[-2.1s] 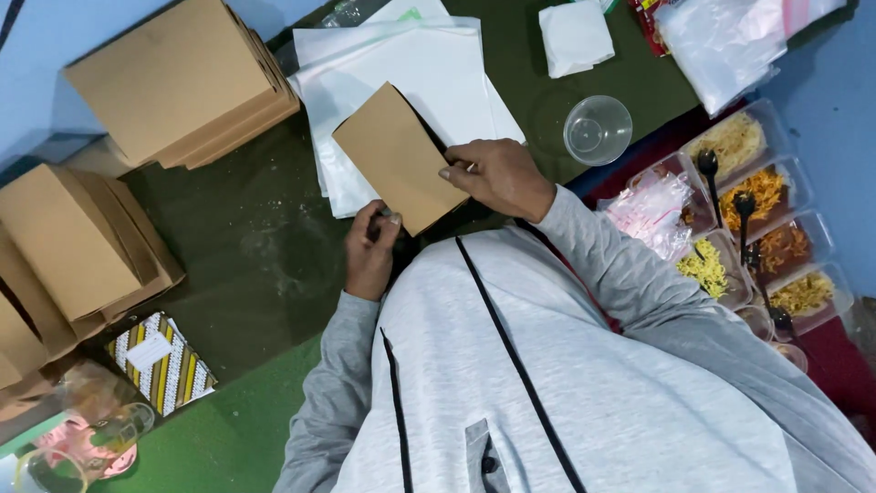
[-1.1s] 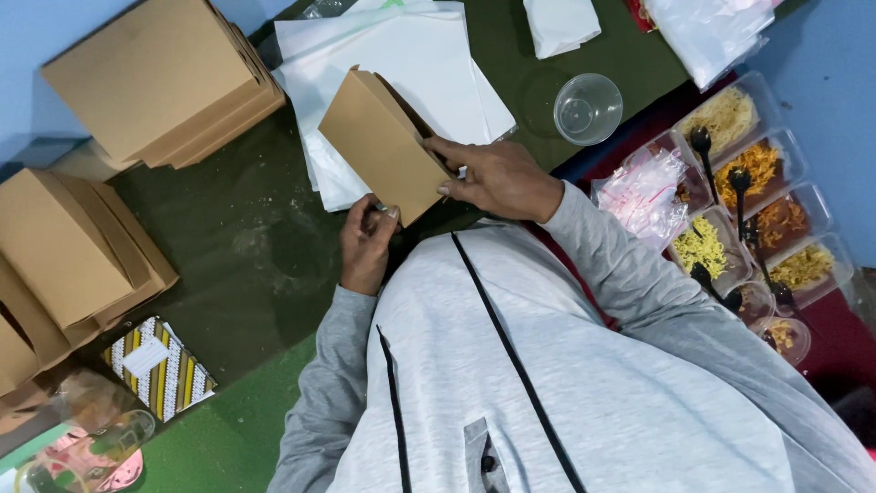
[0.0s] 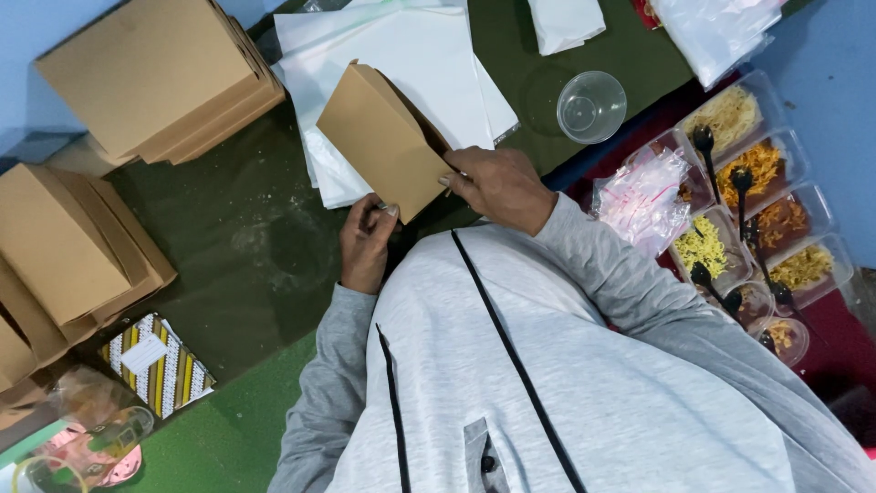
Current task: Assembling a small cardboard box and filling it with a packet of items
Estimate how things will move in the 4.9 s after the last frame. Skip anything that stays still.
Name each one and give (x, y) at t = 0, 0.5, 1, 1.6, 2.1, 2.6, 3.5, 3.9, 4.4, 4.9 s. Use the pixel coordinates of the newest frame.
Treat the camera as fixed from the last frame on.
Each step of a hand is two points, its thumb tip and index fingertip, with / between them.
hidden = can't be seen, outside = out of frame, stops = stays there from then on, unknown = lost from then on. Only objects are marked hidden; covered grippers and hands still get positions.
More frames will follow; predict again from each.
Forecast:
small brown cardboard box: (385, 142) (387, 144) (383, 143) (368, 149) (350, 161) (359, 169) (376, 152) (378, 143) (379, 134) (378, 131)
left hand: (394, 208)/(381, 194) (395, 208)/(382, 195) (393, 207)/(380, 196) (381, 227)/(330, 196) (394, 235)/(319, 201) (401, 232)/(320, 198) (407, 221)/(357, 178) (419, 210)/(369, 171) (419, 204)/(373, 167) (422, 206)/(376, 163)
right hand: (446, 180)/(440, 157) (442, 169)/(443, 162) (438, 168)/(428, 147) (395, 218)/(378, 181) (359, 150)/(345, 131) (302, 113)/(302, 101) (347, 108)/(327, 87) (348, 100)/(328, 57) (384, 75)/(369, 66) (414, 126)/(406, 94)

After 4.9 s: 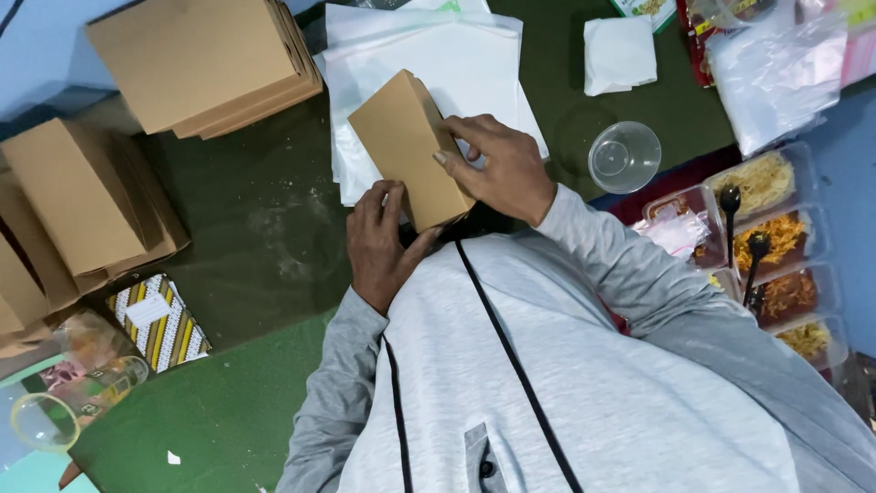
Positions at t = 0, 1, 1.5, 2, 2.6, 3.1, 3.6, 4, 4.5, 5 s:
left hand: (440, 228)/(403, 181) (439, 223)/(405, 184) (440, 231)/(407, 188) (442, 226)/(409, 188) (440, 221)/(408, 185) (469, 221)/(444, 174) (481, 204)/(481, 165) (482, 202)/(481, 165) (477, 198)/(484, 161) (480, 200)/(480, 157)
right hand: (447, 153)/(445, 122) (458, 213)/(457, 142) (462, 203)/(461, 155) (464, 203)/(466, 166) (474, 205)/(465, 152) (477, 202)/(463, 170) (481, 198)/(471, 171) (486, 190)/(476, 166) (487, 185)/(477, 161) (492, 171)/(484, 150)

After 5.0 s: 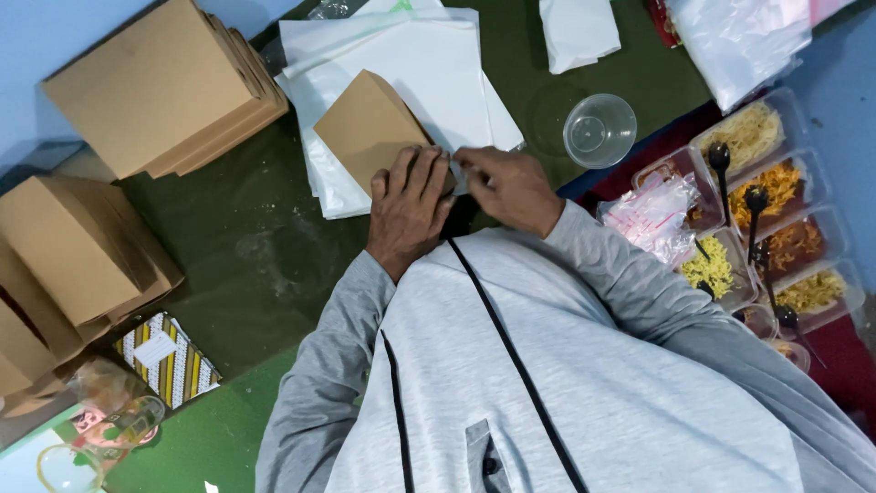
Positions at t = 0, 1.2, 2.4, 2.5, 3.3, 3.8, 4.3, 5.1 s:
small brown cardboard box: (383, 145) (381, 160) (401, 156) stops
left hand: (455, 197)/(449, 155) (372, 190)/(355, 167) (396, 176)/(355, 148) (404, 179)/(354, 150) (405, 175)/(351, 151) (407, 170)/(351, 148) (404, 170)/(350, 148) (398, 171)/(352, 151)
right hand: (463, 167)/(452, 147) (370, 107)/(371, 83) (412, 84)/(416, 83) (411, 87)/(416, 85) (430, 100)/(415, 82) (424, 112)/(423, 102) (430, 140)/(431, 119) (447, 204)/(440, 184)

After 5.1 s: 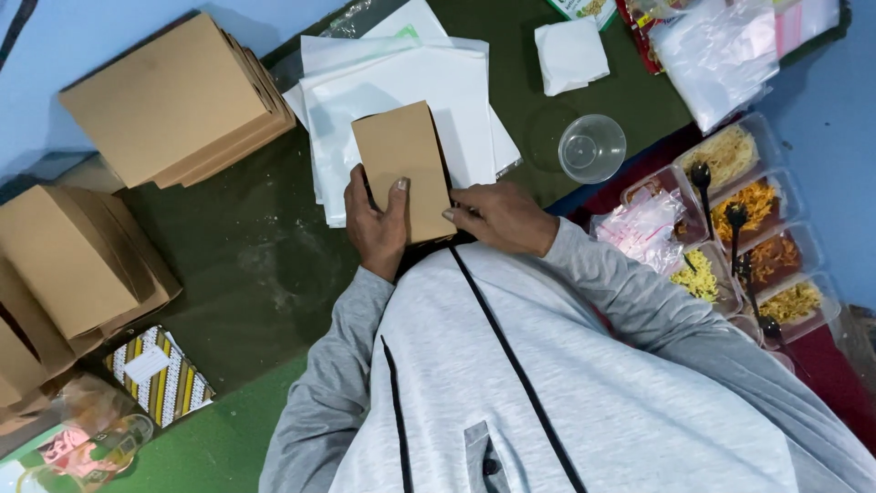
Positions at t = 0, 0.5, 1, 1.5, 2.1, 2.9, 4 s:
left hand: (403, 182)/(358, 162) (401, 179)/(360, 165) (397, 177)/(360, 165) (422, 191)/(360, 163) (460, 235)/(469, 206) (460, 230)/(467, 198) (463, 246)/(462, 197)
right hand: (451, 213)/(443, 195) (454, 236)/(452, 218) (456, 237)/(454, 221) (451, 232)/(453, 216) (462, 232)/(460, 227) (463, 233)/(457, 217) (460, 224)/(460, 214)

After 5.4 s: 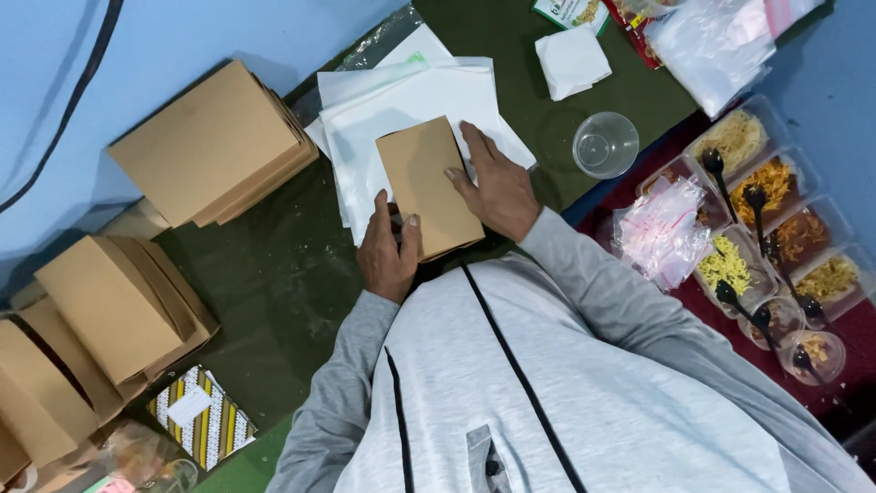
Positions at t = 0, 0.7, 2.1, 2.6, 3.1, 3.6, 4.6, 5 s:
small brown cardboard box: (430, 188) (423, 187) (359, 220) (335, 225) (315, 229) (293, 216) stops
left hand: (411, 222)/(380, 192) (404, 214)/(388, 194) (316, 290)/(328, 252) (313, 277)/(304, 268) (300, 262)/(276, 262) (257, 243)/(240, 238) (252, 264)/(212, 260) (327, 243)/(319, 233)
right hand: (451, 170)/(461, 124) (446, 192)/(457, 159) (361, 230)/(373, 210) (325, 256)/(353, 245) (331, 270)/(354, 274) (406, 236)/(395, 223) (435, 238)/(430, 226) (447, 230)/(441, 217)

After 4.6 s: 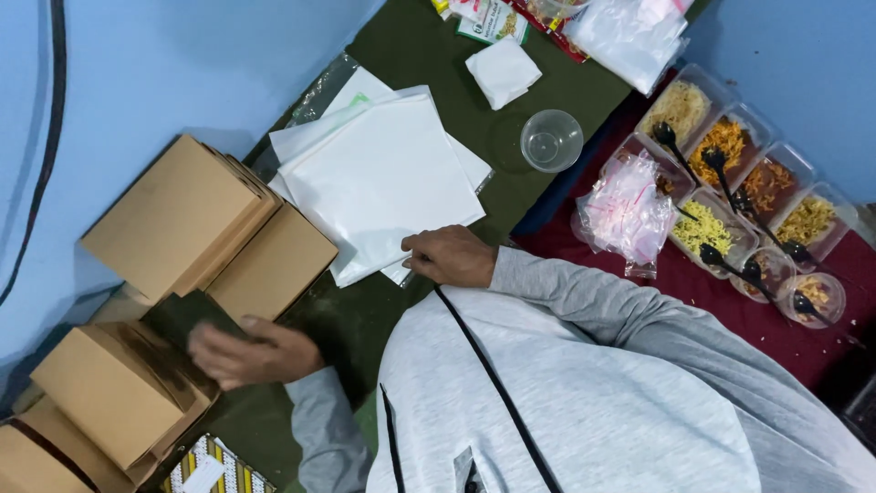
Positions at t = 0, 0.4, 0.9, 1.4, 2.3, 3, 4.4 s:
small stack of white napkins: (502, 73) (502, 73) (501, 75) (486, 78) (547, 74) (557, 80) (557, 80)
left hand: (236, 321)/(196, 325) (303, 286)/(295, 279) (336, 320)/(319, 312) (355, 327)/(349, 319) (363, 324)/(356, 314) stops
right hand: (409, 261)/(403, 250) (419, 251)/(413, 240) (499, 64)/(529, 46) (479, 87)/(508, 59) (527, 98)/(556, 43) (518, 107)/(531, 73) (451, 211)/(440, 203)

